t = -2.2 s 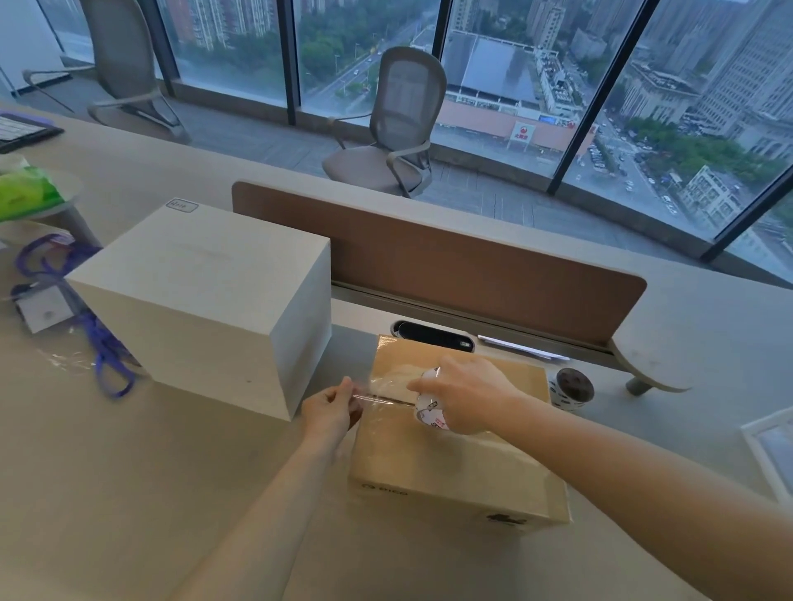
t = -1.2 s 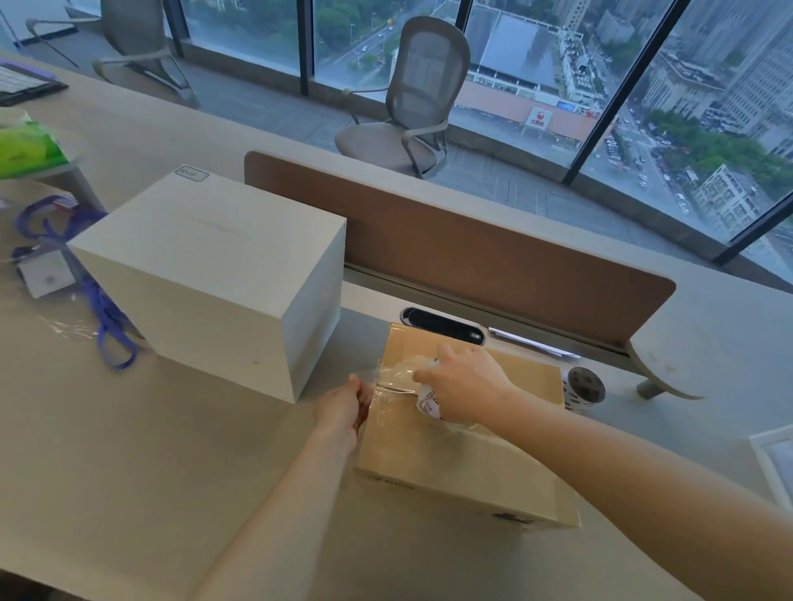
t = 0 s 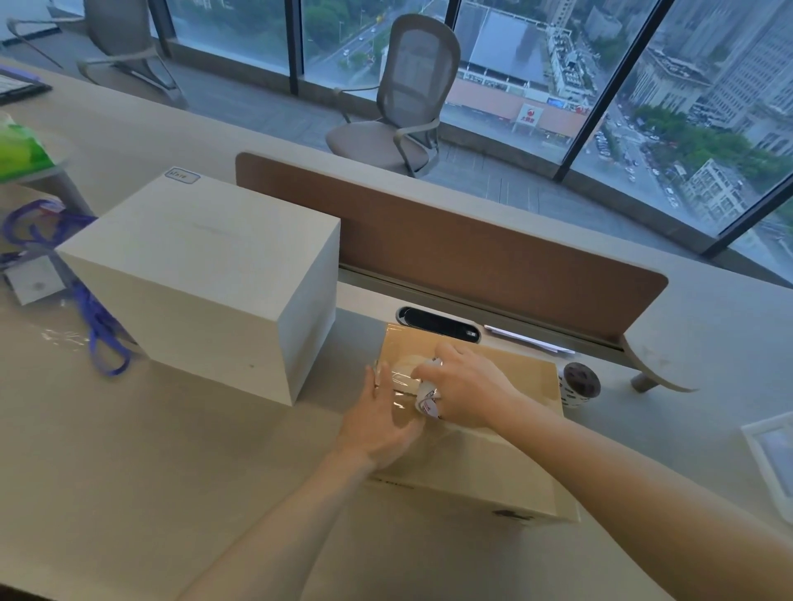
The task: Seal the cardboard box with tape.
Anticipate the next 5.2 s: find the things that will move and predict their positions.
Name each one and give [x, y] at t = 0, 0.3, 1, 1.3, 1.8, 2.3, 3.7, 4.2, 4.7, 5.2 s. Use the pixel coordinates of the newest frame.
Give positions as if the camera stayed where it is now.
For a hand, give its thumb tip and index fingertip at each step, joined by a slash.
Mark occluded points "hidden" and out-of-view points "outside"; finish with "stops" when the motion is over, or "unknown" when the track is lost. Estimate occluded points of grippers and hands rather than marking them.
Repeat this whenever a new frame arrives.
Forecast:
roll of clear packing tape: [431, 388] [435, 388] [470, 395] [500, 401] [516, 405] [578, 420] [612, 440] [607, 428] [601, 433] [623, 418]
left hand: [426, 414]/[385, 358] [435, 416]/[381, 358] [441, 416]/[406, 347] [440, 405]/[409, 347] [449, 399]/[409, 353] [469, 411]/[415, 353] [465, 417]/[423, 355] [471, 420]/[422, 354] stops
right hand: [429, 393]/[409, 368] [430, 399]/[420, 344] [479, 401]/[452, 349] [508, 421]/[499, 358] [522, 425]/[516, 360] [574, 444]/[567, 381] [626, 463]/[618, 417] [616, 444]/[629, 408] [604, 432]/[625, 410] [654, 441]/[654, 392]

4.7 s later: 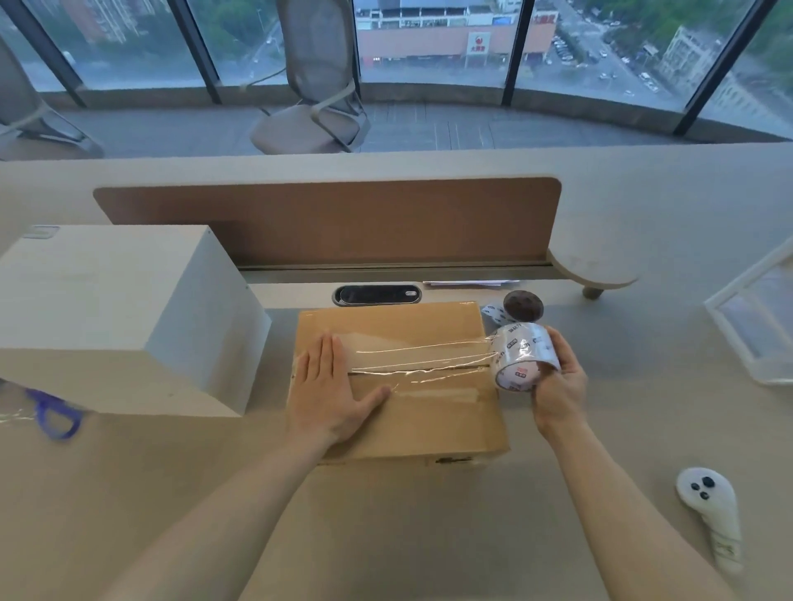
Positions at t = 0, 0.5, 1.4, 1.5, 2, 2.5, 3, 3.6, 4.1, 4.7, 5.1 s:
roll of clear packing tape: [523, 357] [533, 336] [530, 346] [530, 343] [527, 350] [527, 350] [525, 355] [515, 365] [514, 369] [508, 368] [505, 369]
left hand: [386, 381]/[332, 332] [387, 383]/[332, 331] [411, 384]/[373, 319] [413, 381]/[374, 317] [443, 377]/[405, 317] [448, 369]/[412, 317] [469, 315]/[430, 292] [467, 320]/[435, 296] [498, 324]/[468, 299] [359, 339]/[306, 335] [358, 336]/[314, 327]
right hand: [527, 355]/[539, 328] [564, 350]/[556, 302] [553, 351]/[547, 305] [548, 357]/[546, 305] [547, 363]/[544, 313] [542, 364]/[545, 313] [549, 369]/[544, 319] [535, 376]/[523, 335] [531, 387]/[522, 343] [526, 395]/[523, 336] [525, 396]/[517, 340]

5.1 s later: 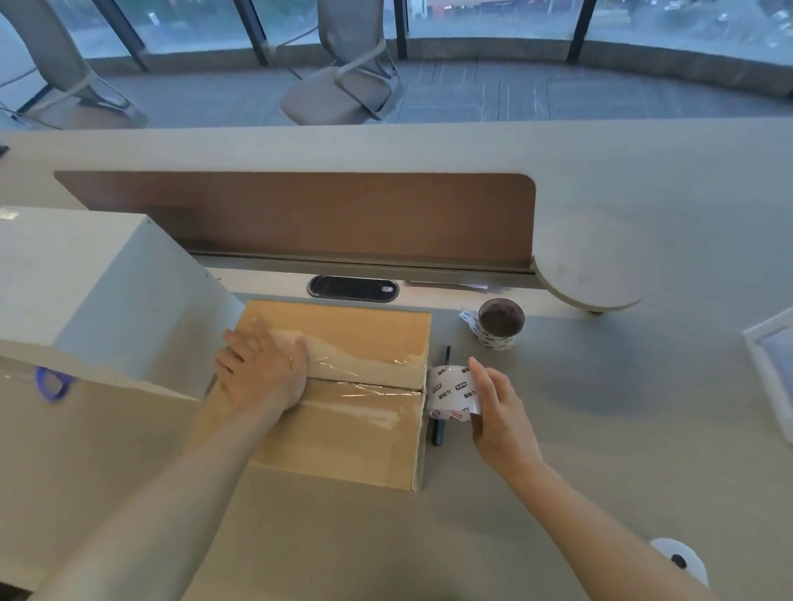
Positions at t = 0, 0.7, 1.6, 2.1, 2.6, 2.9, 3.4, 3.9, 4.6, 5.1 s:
roll of clear packing tape: [454, 392] [478, 407] [500, 399] [507, 401] [506, 408] [508, 410] [506, 404] [512, 408] stops
black utility knife: [441, 406] [441, 406] [441, 406] [441, 406] [441, 406] [441, 406] [450, 411] [528, 485] [478, 409] [466, 397]
left hand: [297, 339]/[256, 325] [444, 367]/[404, 311] [438, 366]/[404, 312] [437, 360]/[406, 313] [526, 408]/[491, 385] [522, 407]/[489, 395] [522, 397]/[492, 384] [525, 402]/[497, 391] stops
right hand: [474, 423]/[470, 362] [504, 440]/[485, 375] [512, 412]/[497, 356] [522, 413]/[516, 360] [528, 423]/[531, 381] [510, 446]/[523, 453] [439, 465]/[446, 449] [544, 511]/[554, 522] [485, 429]/[485, 440] [475, 424]/[474, 419]

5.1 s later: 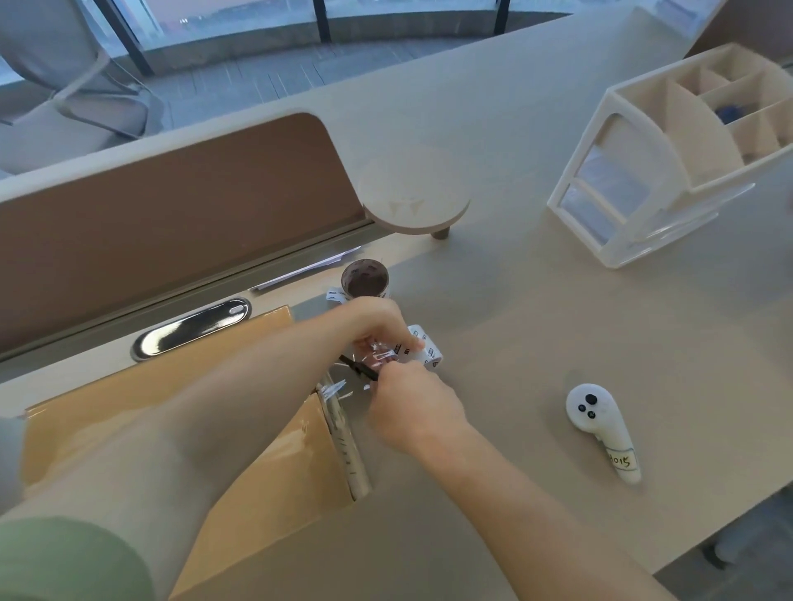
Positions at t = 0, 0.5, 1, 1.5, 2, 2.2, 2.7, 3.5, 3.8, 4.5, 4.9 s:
roll of clear packing tape: [415, 351] [413, 356] [402, 262] [296, 278] [222, 318] [188, 328] [152, 329] [190, 341] [269, 361] [444, 257] [458, 248]
black utility knife: [363, 369] [415, 413] [405, 373] [414, 384] stops
left hand: [422, 347]/[391, 347] [431, 336]/[401, 345] [406, 253]/[388, 266] [296, 287]/[271, 298] [214, 328]/[202, 338] [181, 340]/[171, 351] [145, 340]/[137, 357] [159, 375]/[172, 367] [236, 409]/[224, 322] [363, 253]/[365, 233] [420, 203]/[416, 164]
right hand: [384, 391]/[383, 387] [434, 421]/[443, 436] [421, 377]/[432, 385] [331, 336]/[332, 366] [333, 348]/[336, 375] [338, 361]/[340, 376] [326, 336]/[333, 368] [248, 336]/[287, 284] [297, 367]/[217, 305] [434, 299]/[456, 219] [451, 281]/[475, 233]

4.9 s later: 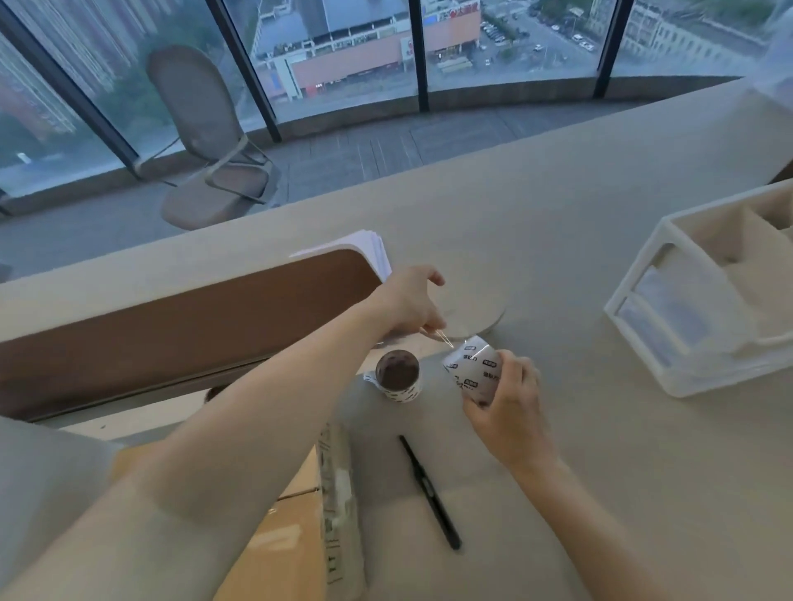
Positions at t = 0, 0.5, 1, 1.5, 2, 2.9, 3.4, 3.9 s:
brown cardboard box: [260, 527] [260, 527] [260, 527] [260, 527] [260, 527] [260, 527] [243, 509] [257, 500]
left hand: [440, 326]/[443, 287] [456, 312]/[467, 274] [445, 323]/[458, 289] [443, 356]/[479, 308] [453, 356]/[477, 309] [338, 498]/[311, 442] [144, 540]/[98, 519] [145, 517]/[151, 517]
right hand: [467, 399]/[494, 357] [477, 392]/[508, 354] [473, 394]/[507, 358] [474, 397]/[508, 365] [473, 392]/[496, 362] [441, 434]/[476, 391] [264, 465]/[298, 475] [276, 453]/[304, 492]

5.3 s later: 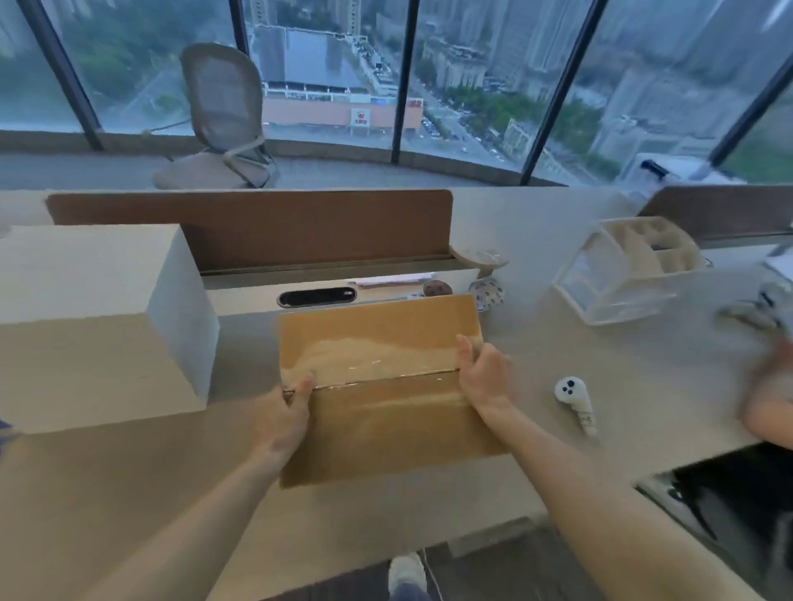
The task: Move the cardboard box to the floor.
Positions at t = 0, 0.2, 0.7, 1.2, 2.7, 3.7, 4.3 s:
brown cardboard box: [387, 388] [443, 415] outside outside hidden hidden outside
left hand: [309, 367]/[301, 393] [356, 383]/[354, 406] outside outside unknown
right hand: [460, 329]/[467, 363] [548, 382]/[551, 412] outside unknown

